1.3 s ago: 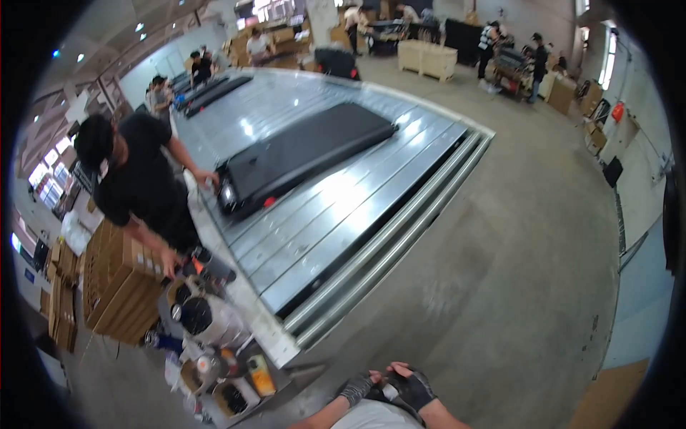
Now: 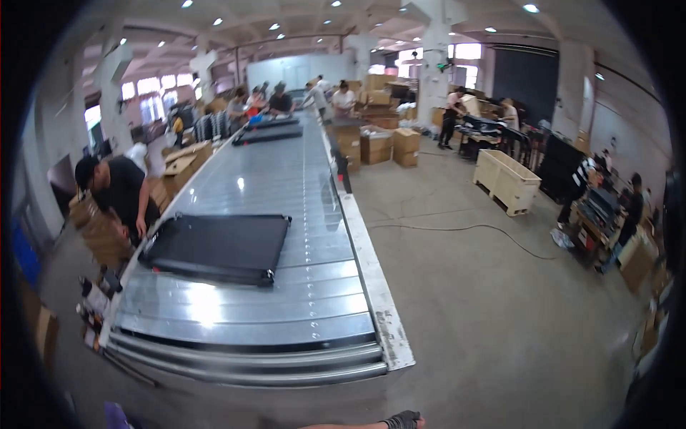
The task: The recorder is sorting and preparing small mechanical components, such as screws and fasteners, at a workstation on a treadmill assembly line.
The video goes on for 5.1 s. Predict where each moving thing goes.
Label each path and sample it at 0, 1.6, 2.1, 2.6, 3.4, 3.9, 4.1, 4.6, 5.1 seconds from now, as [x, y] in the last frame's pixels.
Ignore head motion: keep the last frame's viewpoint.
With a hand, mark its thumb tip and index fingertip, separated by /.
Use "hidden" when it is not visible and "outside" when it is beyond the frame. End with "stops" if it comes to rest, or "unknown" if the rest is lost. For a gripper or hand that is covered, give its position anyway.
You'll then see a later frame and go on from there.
black treadmill deck with white label: [341, 168] [341, 168] [341, 168] [341, 168] [308, 178] [340, 147] [340, 155] [329, 160] [287, 170]
left hand: [419, 424]/[416, 427] [399, 239]/[400, 241] [386, 227]/[386, 227] [379, 237]/[375, 234] [378, 243]/[377, 240] [383, 192]/[390, 192] [389, 189]/[394, 197] [392, 185]/[397, 187] [324, 167]/[322, 174]
right hand: outside [410, 205]/[410, 209] [380, 192]/[381, 197] [363, 205]/[363, 209] [363, 207]/[363, 211] [368, 166]/[371, 170] [382, 173]/[383, 179] [375, 172]/[375, 177] [330, 152]/[326, 152]

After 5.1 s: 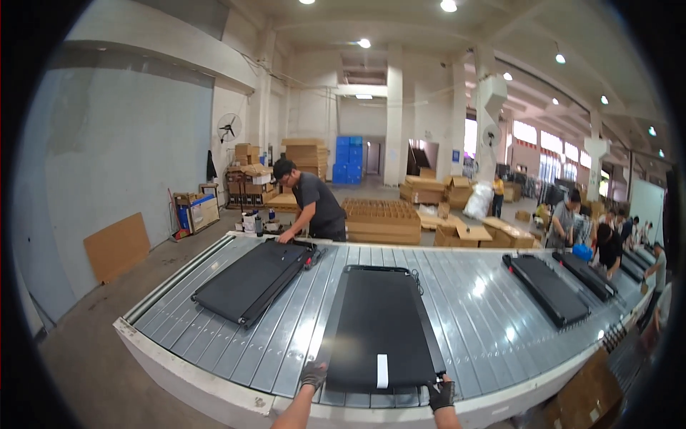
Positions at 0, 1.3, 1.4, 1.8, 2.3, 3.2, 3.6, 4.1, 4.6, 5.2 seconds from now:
black treadmill deck with white label: [381, 327] [351, 280] stops
left hand: [314, 366]/[304, 366] outside [110, 425]/[109, 426] [84, 389]/[85, 391] [84, 306]/[81, 307] [138, 277]/[137, 276] [172, 259]/[172, 259] [181, 253]/[180, 253] [186, 259]/[185, 259] [184, 265]/[183, 265]
right hand: [416, 384]/[424, 377] [110, 382]/[113, 389] [99, 366]/[101, 372] [97, 340]/[98, 342] [98, 311]/[98, 314] [142, 263]/[142, 266] [163, 259]/[162, 260] [186, 246]/[186, 248] [191, 245]/[191, 248] [208, 262]/[209, 264]

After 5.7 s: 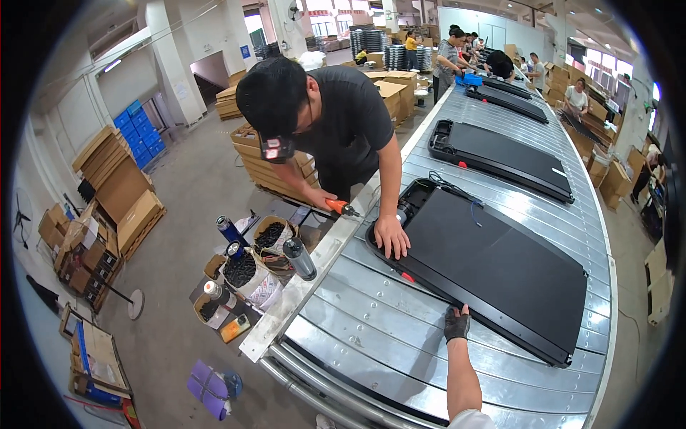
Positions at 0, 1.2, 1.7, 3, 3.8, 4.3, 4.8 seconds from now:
black treadmill deck with exposed motor: [488, 266] [481, 264] [475, 290] [448, 336] stops
left hand: outside outside outside [333, 408]/[338, 406] [219, 363]/[215, 366] [252, 312]/[248, 315] [198, 309]/[200, 309]
right hand: [467, 303]/[460, 305] [469, 292]/[463, 291] [478, 333]/[470, 330] [386, 415]/[383, 415] [210, 361]/[215, 362] [211, 326]/[217, 326] [185, 314]/[189, 316]

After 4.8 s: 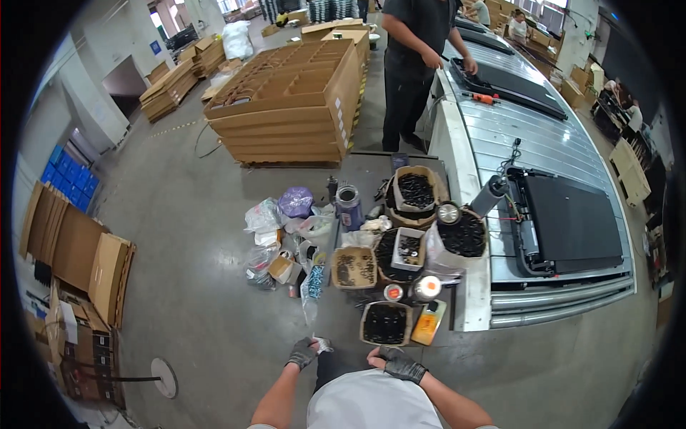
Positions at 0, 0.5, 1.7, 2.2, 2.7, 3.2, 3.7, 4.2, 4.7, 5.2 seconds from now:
small bunch of black screws: hidden hidden hidden hidden hidden [312, 297] [307, 303] [307, 305] [309, 302] [317, 275]
left hand: [318, 344]/[317, 342] [345, 307]/[343, 297] [334, 319]/[335, 309] [332, 320]/[335, 314] [317, 299]/[322, 300] [311, 298]/[315, 298] [300, 303]/[303, 302] [307, 300]/[311, 299] [309, 294]/[313, 293] [312, 273]/[315, 270]
right hand: [371, 360]/[370, 358] [336, 363]/[338, 363] [340, 327]/[343, 323] [340, 319]/[343, 315] [319, 302]/[322, 299] [323, 292]/[325, 290] [348, 278]/[344, 263] [357, 275]/[356, 270] [361, 265]/[352, 261] [339, 281]/[335, 272]

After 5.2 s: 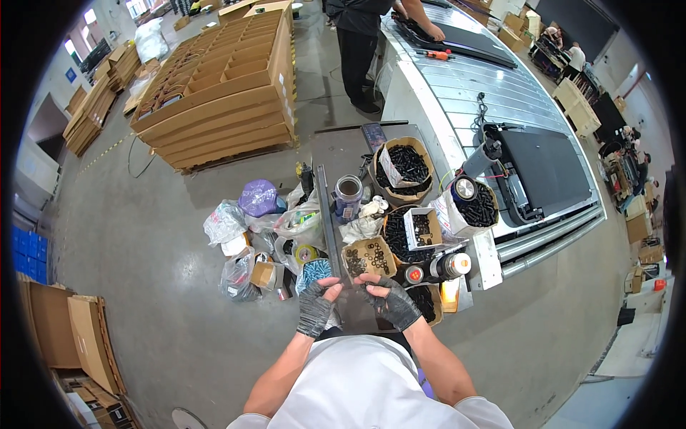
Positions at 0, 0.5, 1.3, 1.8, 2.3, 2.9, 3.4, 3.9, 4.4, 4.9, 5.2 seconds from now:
small bunch of black screws: [343, 287] [357, 293] [365, 289] [372, 287] [378, 288] [367, 285] [363, 287] [359, 285] [369, 289] [371, 294] [373, 295]
left hand: [338, 288]/[338, 282] [352, 294]/[351, 288] [360, 286]/[360, 282] [364, 282]/[365, 279] [373, 293]/[373, 289] [361, 286]/[362, 281] [357, 286]/[357, 281] [353, 286]/[354, 281] [361, 292]/[361, 287] [368, 299]/[367, 294] [368, 299]/[368, 295]
right hand: [373, 287]/[362, 278] [379, 293]/[375, 285] [370, 293]/[372, 286] [386, 281]/[382, 280] [385, 281]/[381, 281] [399, 287]/[387, 276] [405, 279]/[391, 281] [402, 277]/[390, 279] [389, 287]/[383, 281] [381, 291]/[377, 287] [381, 290]/[376, 290]

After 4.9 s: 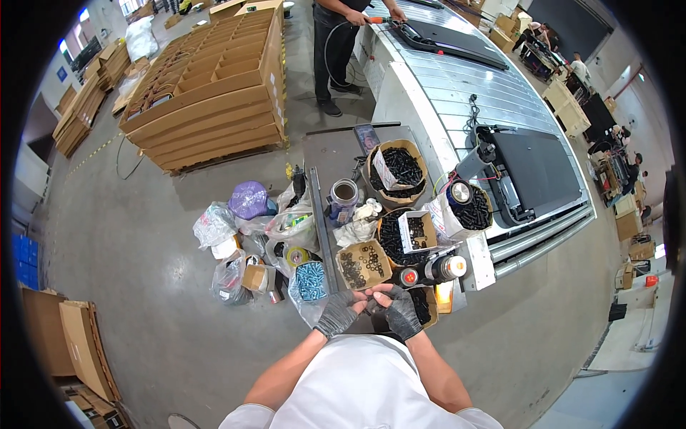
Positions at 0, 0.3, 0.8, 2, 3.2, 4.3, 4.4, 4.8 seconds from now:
small bunch of black screws: [368, 297] [370, 298] [352, 295] [354, 285] [386, 325] hidden hidden hidden
left hand: [364, 303]/[363, 297] [365, 303]/[364, 298] [348, 298]/[348, 293] [348, 281]/[346, 275] [379, 329]/[380, 324] [422, 348]/[425, 341] [423, 346]/[427, 339] [419, 351]/[424, 345]
right hand: [378, 295]/[374, 291] [378, 294]/[373, 293] [369, 277]/[367, 276] [365, 287]/[363, 287] [393, 327]/[393, 324] [432, 342]/[422, 343] [432, 340]/[418, 343] [423, 346]/[407, 352]

